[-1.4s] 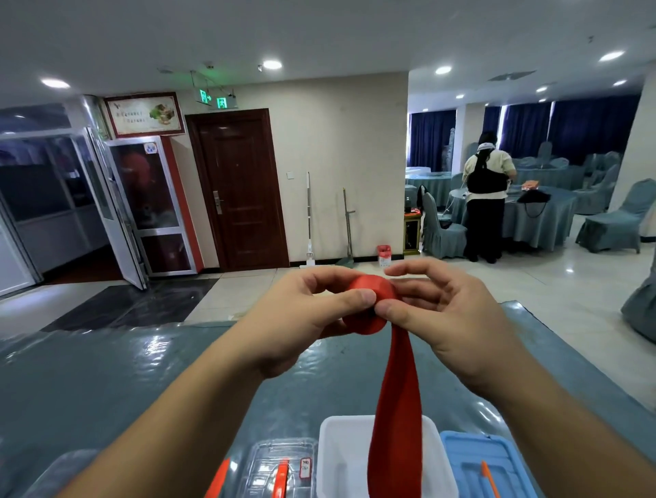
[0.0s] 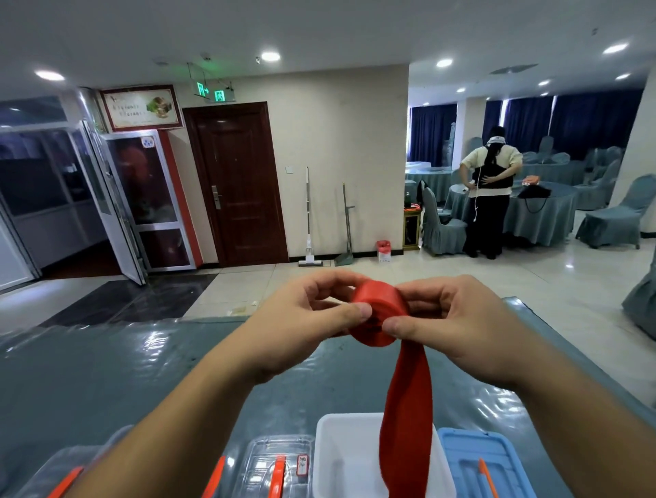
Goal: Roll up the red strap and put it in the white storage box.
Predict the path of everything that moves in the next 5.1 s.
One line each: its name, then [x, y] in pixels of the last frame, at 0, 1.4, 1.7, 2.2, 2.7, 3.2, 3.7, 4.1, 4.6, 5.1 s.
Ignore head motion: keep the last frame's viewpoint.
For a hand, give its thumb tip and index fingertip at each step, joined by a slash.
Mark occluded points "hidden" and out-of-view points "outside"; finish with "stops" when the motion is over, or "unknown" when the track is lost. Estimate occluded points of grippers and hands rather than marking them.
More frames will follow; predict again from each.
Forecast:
red strap: [383, 334] [401, 302] [399, 305] [394, 290] [391, 285] [397, 308] [394, 309] [398, 310] [393, 311] [393, 321]
left hand: [369, 310]/[371, 286] [389, 268]/[395, 260] [391, 273]/[385, 259] [386, 249]/[383, 242] [390, 257]/[384, 242] [388, 277]/[382, 270] [393, 283]/[391, 266] [393, 284]/[392, 269] [385, 281]/[386, 272] [392, 294]/[387, 278]
right hand: [382, 328]/[372, 302] [395, 292]/[386, 259] [394, 298]/[385, 263] [409, 280]/[389, 257] [407, 315]/[389, 275] [402, 294]/[385, 270] [395, 300]/[384, 275] [407, 292]/[391, 265] [412, 304]/[395, 275] [402, 316]/[387, 277]

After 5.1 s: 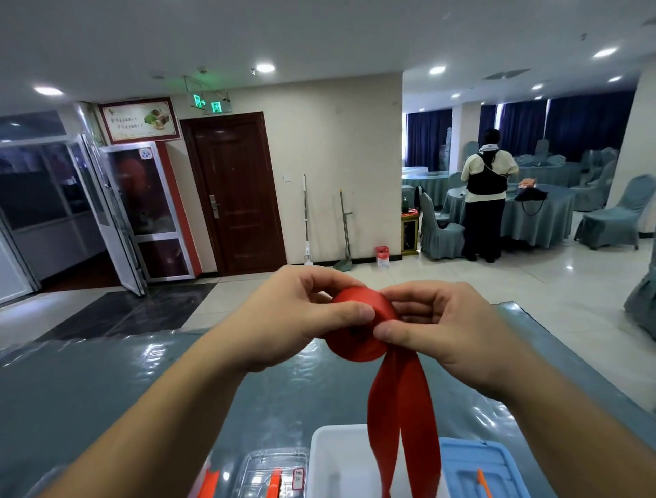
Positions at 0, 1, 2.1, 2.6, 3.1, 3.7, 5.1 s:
red strap: [371, 339] [375, 335] [385, 343] [378, 354] [370, 346] [378, 348] [380, 365]
left hand: [369, 312]/[367, 294] [365, 302]/[368, 290] [371, 316]/[374, 304] [377, 332]/[374, 300] [359, 315]/[362, 294] [373, 326]/[371, 302] [369, 348]/[374, 315]
right hand: [378, 334]/[366, 294] [391, 329]/[375, 286] [399, 333]/[382, 302] [380, 354]/[366, 317] [381, 323]/[365, 295] [390, 328]/[374, 300] [392, 344]/[375, 322]

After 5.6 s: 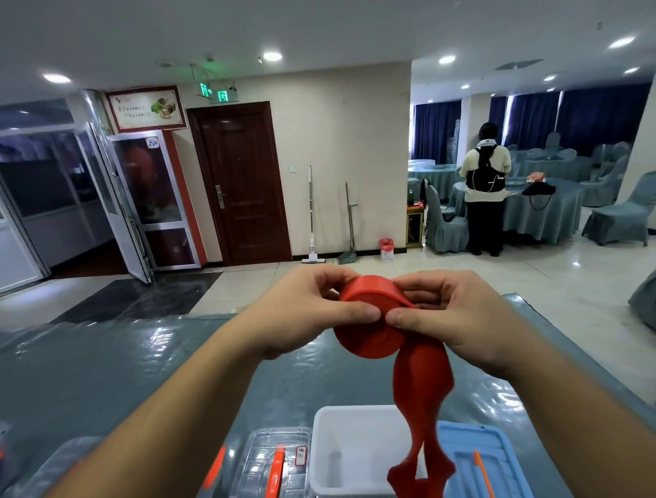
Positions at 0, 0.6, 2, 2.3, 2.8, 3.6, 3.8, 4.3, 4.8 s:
red strap: [381, 331] [378, 322] [368, 276] [351, 244] [327, 220] [325, 232] [322, 234] [329, 243] [346, 246]
left hand: [381, 316]/[375, 291] [375, 288]/[377, 286] [357, 246]/[357, 223] [339, 215]/[337, 196] [315, 190]/[312, 177] [314, 203]/[307, 185] [313, 207]/[307, 190] [322, 217]/[321, 199] [340, 220]/[340, 198]
right hand: [392, 318]/[378, 285] [390, 302]/[375, 284] [410, 353]/[403, 334] [413, 387]/[405, 359] [421, 403]/[412, 389] [432, 416]/[430, 395] [433, 384]/[438, 385] [451, 381]/[451, 378] [453, 414]/[436, 388]

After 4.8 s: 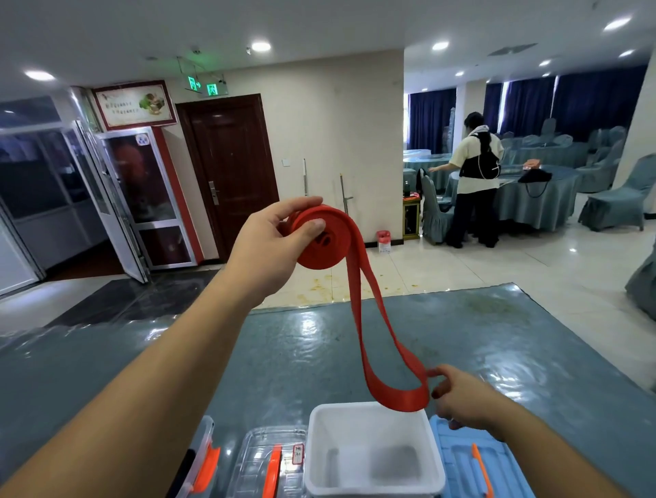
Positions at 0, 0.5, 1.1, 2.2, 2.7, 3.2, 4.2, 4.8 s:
red strap: [328, 243] [345, 277] [346, 292] [361, 298] [360, 309] [361, 311] [364, 299] [370, 306]
left hand: [321, 217]/[321, 193] [346, 252]/[352, 228] [347, 266]/[351, 252] [356, 281]/[356, 270] [364, 279]/[365, 271] [366, 276]/[365, 268] [356, 268]/[362, 263] [372, 289]/[373, 271]
right hand: [447, 411]/[430, 385] [363, 257]/[355, 246] [366, 275]/[354, 262] [374, 281]/[367, 256] [378, 281]/[362, 257] [375, 290]/[361, 259] [387, 276]/[375, 251] [395, 283]/[380, 255]

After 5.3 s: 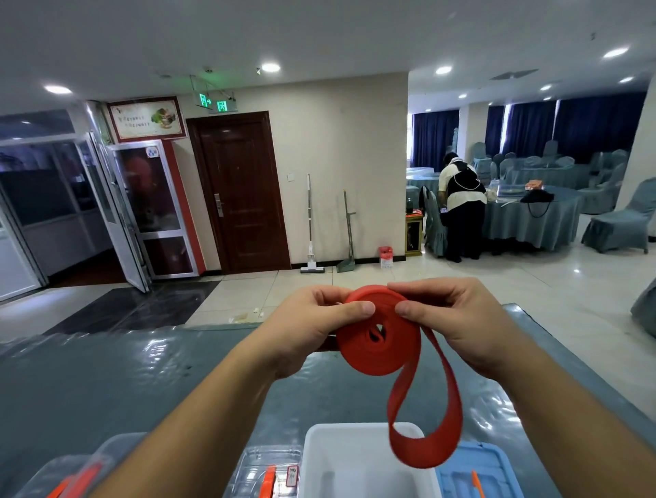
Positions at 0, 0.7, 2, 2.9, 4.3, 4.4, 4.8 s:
red strap: [379, 335] [381, 316] [384, 305] [393, 320] [377, 319] [381, 321] [387, 355]
left hand: [376, 305]/[379, 303] [377, 292]/[377, 284] [384, 306]/[376, 289] [393, 318]/[378, 278] [373, 311]/[357, 286] [374, 313]/[356, 289] [382, 345]/[368, 329]
right hand: [400, 305]/[388, 280] [410, 299]/[396, 268] [422, 285]/[408, 259] [430, 289]/[412, 274] [407, 315]/[405, 296] [409, 320]/[408, 296] [406, 359]/[408, 342]

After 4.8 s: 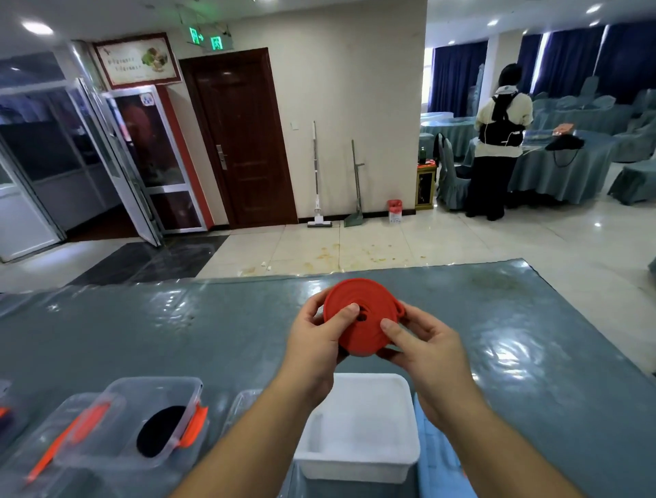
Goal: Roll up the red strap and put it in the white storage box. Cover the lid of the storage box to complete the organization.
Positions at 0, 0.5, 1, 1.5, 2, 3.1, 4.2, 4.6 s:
red strap: [362, 316] [348, 374] [349, 416] [355, 431] [357, 430] [355, 428] [365, 422] [365, 422]
left hand: [356, 306]/[343, 289] [332, 362]/[332, 356] [339, 409]/[336, 403] [343, 423]/[341, 422] [342, 423]/[338, 420] [342, 422]/[329, 428] [438, 496]/[437, 489] outside
right hand: [382, 321]/[384, 304] [368, 377]/[371, 362] [364, 417]/[362, 404] [368, 428]/[373, 423] [369, 426]/[374, 420] [370, 422]/[375, 420] [469, 464]/[479, 470] [463, 461]/[472, 471]

